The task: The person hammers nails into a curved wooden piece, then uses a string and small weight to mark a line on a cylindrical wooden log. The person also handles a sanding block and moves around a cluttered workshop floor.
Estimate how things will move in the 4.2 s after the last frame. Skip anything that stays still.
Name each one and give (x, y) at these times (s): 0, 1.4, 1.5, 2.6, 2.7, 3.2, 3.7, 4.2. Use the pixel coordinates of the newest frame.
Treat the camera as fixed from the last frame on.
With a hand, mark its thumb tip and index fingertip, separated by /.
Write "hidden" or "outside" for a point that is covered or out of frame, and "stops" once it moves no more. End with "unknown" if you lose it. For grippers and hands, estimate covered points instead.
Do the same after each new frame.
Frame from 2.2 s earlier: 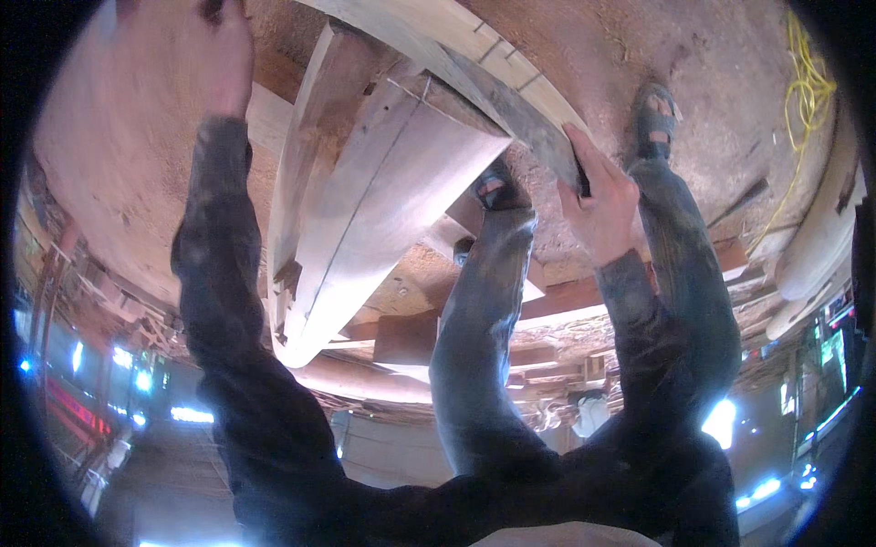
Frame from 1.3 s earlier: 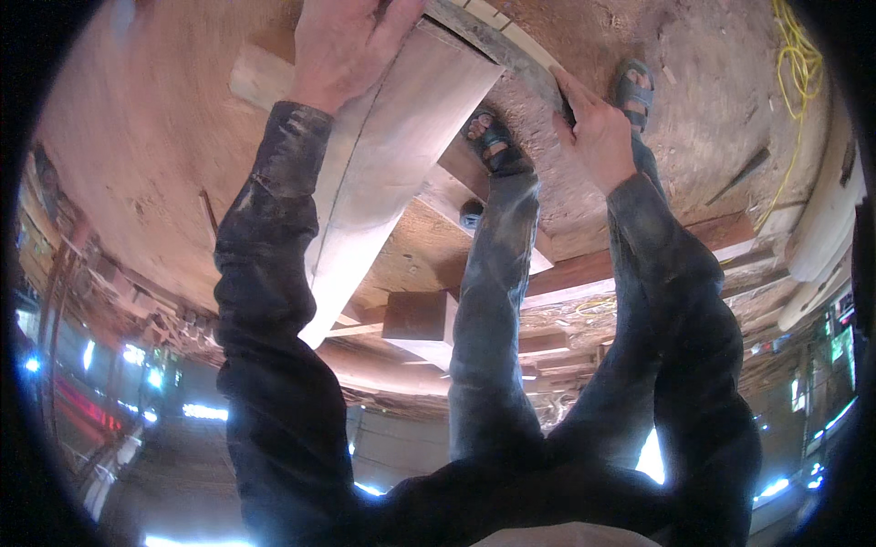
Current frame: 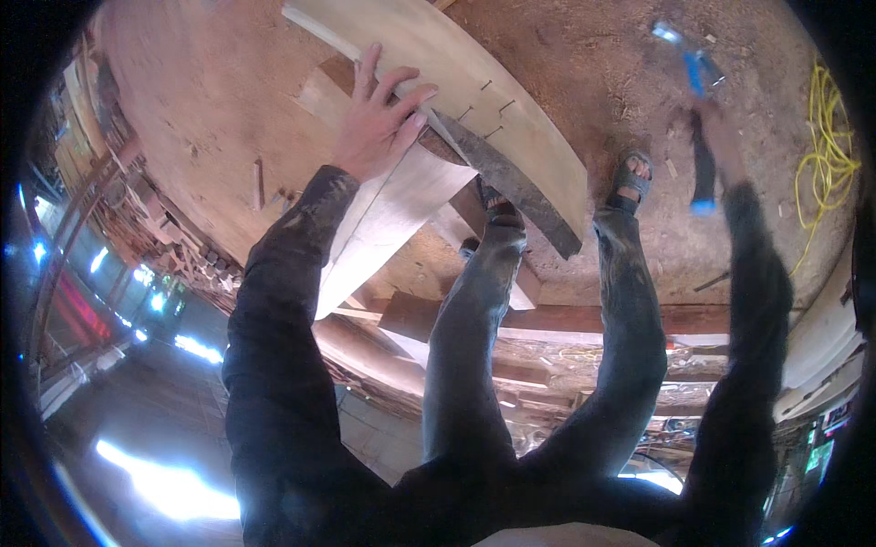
blue-handled claw hammer: (699, 98) (569, 157) (572, 154) (627, 151) (551, 162) (549, 163) (564, 170) (604, 151)
left hand: (422, 118)/(431, 94) (419, 108)/(434, 88) (399, 103)/(427, 81) (396, 91)/(452, 76) (390, 100)/(457, 76) (396, 98)/(457, 79) (389, 100)/(455, 77) (398, 94)/(451, 80)
right hand: (693, 96)/(689, 102) (564, 177)/(562, 172) (566, 174)/(563, 167) (608, 161)/(604, 165) (561, 177)/(567, 181) (545, 183)/(552, 190) (561, 191)/(572, 202) (600, 161)/(600, 179)

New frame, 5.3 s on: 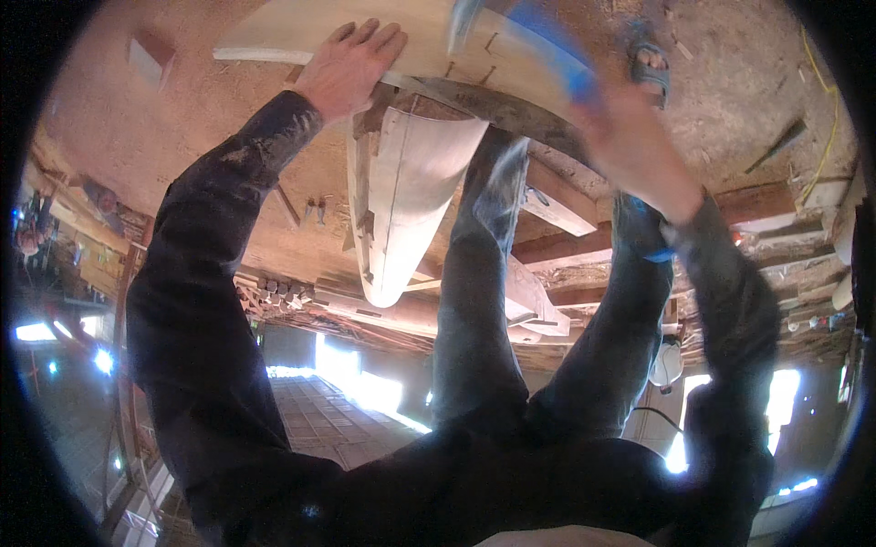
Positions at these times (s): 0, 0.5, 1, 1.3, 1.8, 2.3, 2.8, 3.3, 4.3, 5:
blue-handled claw hammer: (569, 71) (588, 90) (586, 94) (599, 88) (610, 106) (750, 54) (593, 101) (715, 73) (599, 59) (547, 91)
right hand: (573, 101)/(585, 95) (589, 119)/(598, 135) (586, 121)/(594, 129) (609, 115)/(618, 124) (611, 142)/(622, 149) (706, 72)/(701, 89) (592, 129)/(601, 139) (656, 79)/(655, 90) (612, 68)/(608, 85) (556, 111)/(571, 116)

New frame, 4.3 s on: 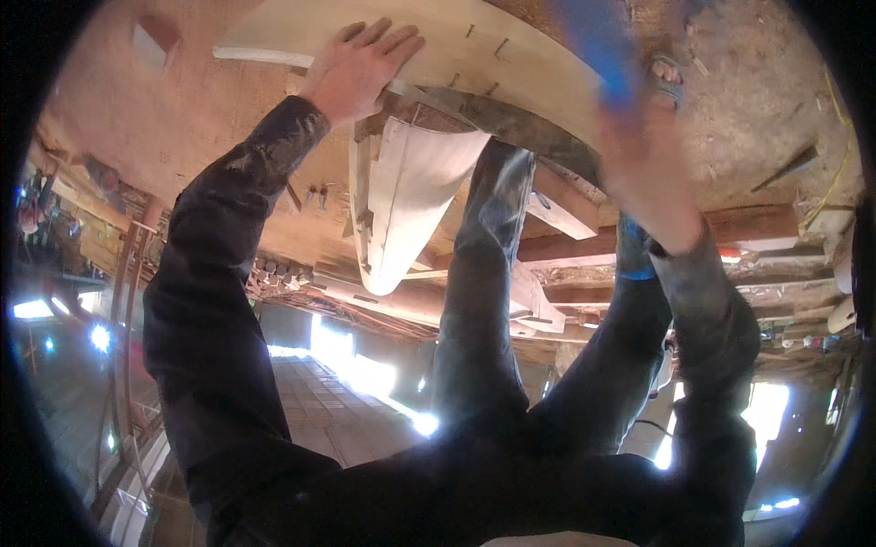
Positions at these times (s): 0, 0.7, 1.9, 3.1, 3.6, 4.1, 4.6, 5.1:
blue-handled claw hammer: (613, 75) (555, 101) (600, 18) (560, 43) (536, 49) (573, 73) (587, 64) (643, 43)
right hand: (625, 87)/(620, 102) (562, 124)/(578, 128) (571, 26)/(575, 29) (556, 52)/(568, 67) (547, 51)/(561, 60) (575, 84)/(582, 92) (588, 76)/(597, 82) (630, 48)/(630, 67)

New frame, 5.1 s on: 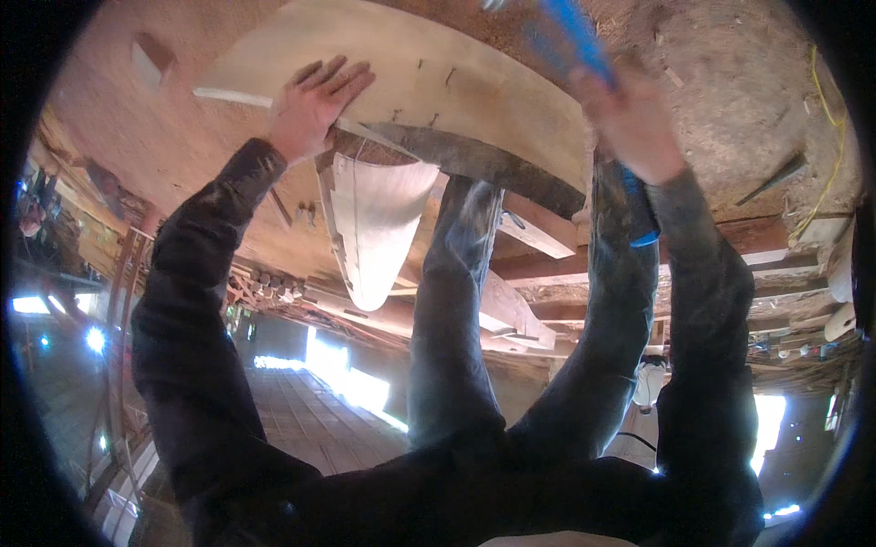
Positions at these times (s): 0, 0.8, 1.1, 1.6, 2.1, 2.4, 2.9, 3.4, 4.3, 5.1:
blue-handled claw hammer: (597, 66) (541, 98) (610, 70) (568, 104) (563, 94) (595, 127) (600, 160) (599, 158) (578, 139) (570, 37)
curved wooden board with nails: (404, 90) (399, 90) (397, 91) (400, 89) (404, 91) (412, 83) (412, 82) (418, 80) (417, 71) (411, 102)
left hand: (332, 118)/(373, 69) (332, 122)/(373, 72) (332, 124)/(371, 71) (329, 124)/(372, 70) (336, 122)/(373, 73) (337, 120)/(371, 69) (226, 49)/(223, 48) (225, 51)/(225, 50) (229, 55)/(207, 67) (518, 46)/(521, 58)
right hand: (581, 73)/(585, 93) (537, 110)/(544, 124) (588, 76)/(581, 86) (559, 115)/(564, 137) (557, 105)/(564, 100) (580, 145)/(595, 146) (574, 167)/(586, 174) (573, 165)/(584, 169) (583, 162)/(592, 146) (580, 45)/(577, 21)

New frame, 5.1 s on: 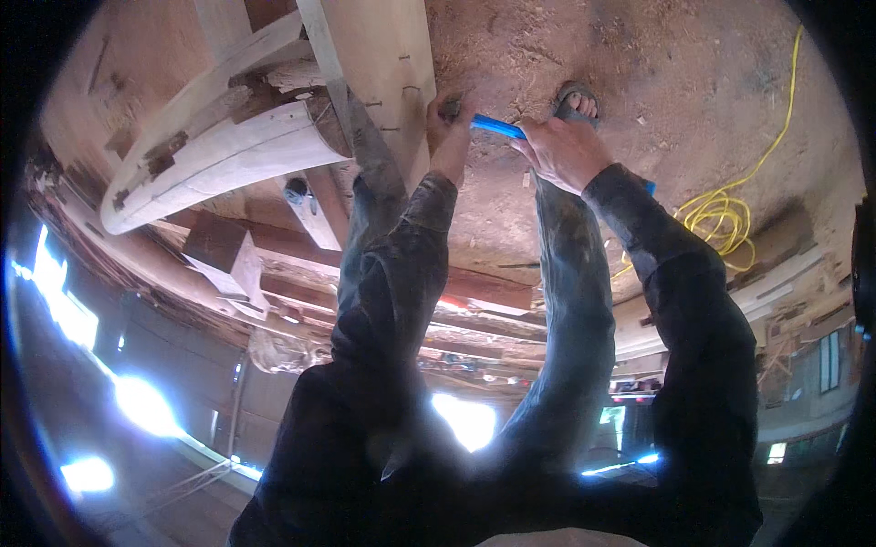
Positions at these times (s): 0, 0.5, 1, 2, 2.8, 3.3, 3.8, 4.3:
blue-handled claw hammer: (513, 131) (498, 102) (481, 100) (480, 103) (479, 104) (479, 109) (477, 106) (484, 101)
left hand: (471, 100)/(451, 98) (444, 113)/(459, 128) (446, 124)/(449, 133) (443, 135)/(451, 140) (448, 117)/(452, 103) (444, 118)/(445, 101) (450, 120)/(447, 101) (456, 101)/(457, 93)
right hand: (521, 149)/(534, 133) (516, 91)/(519, 83) (485, 91)/(489, 80) (481, 91)/(486, 81) (485, 106)/(494, 95) (483, 102)/(486, 90) (477, 104)/(480, 90) (482, 103)/(486, 95)

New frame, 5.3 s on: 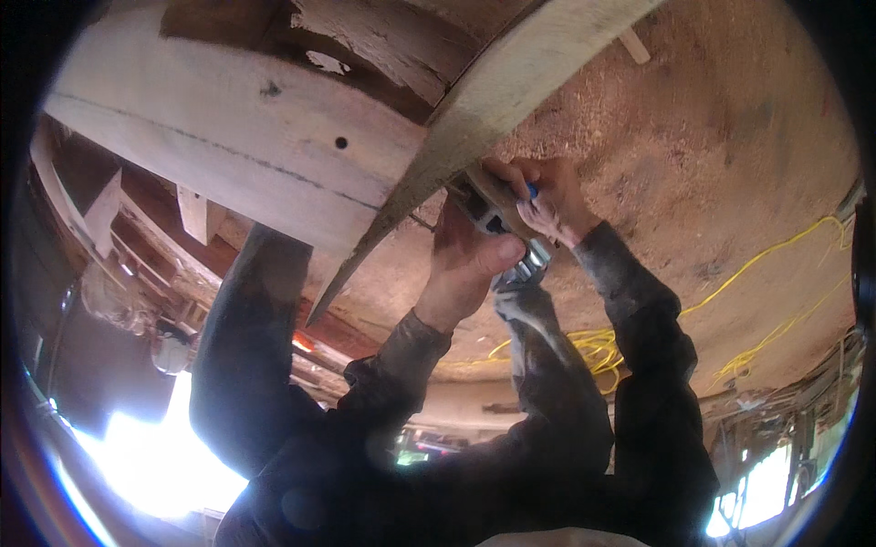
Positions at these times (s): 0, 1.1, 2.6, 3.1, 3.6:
blue-handled claw hammer: (520, 202) (579, 114) (502, 169) (466, 180) (535, 172)
left hand: (526, 251)/(509, 170) (571, 191)/(541, 139) (487, 206)/(499, 164) (451, 206)/(480, 181) (564, 241)/(553, 177)
right hand: (501, 187)/(508, 184) (574, 123)/(562, 99) (516, 159)/(507, 120) (482, 165)/(487, 155) (506, 183)/(500, 146)

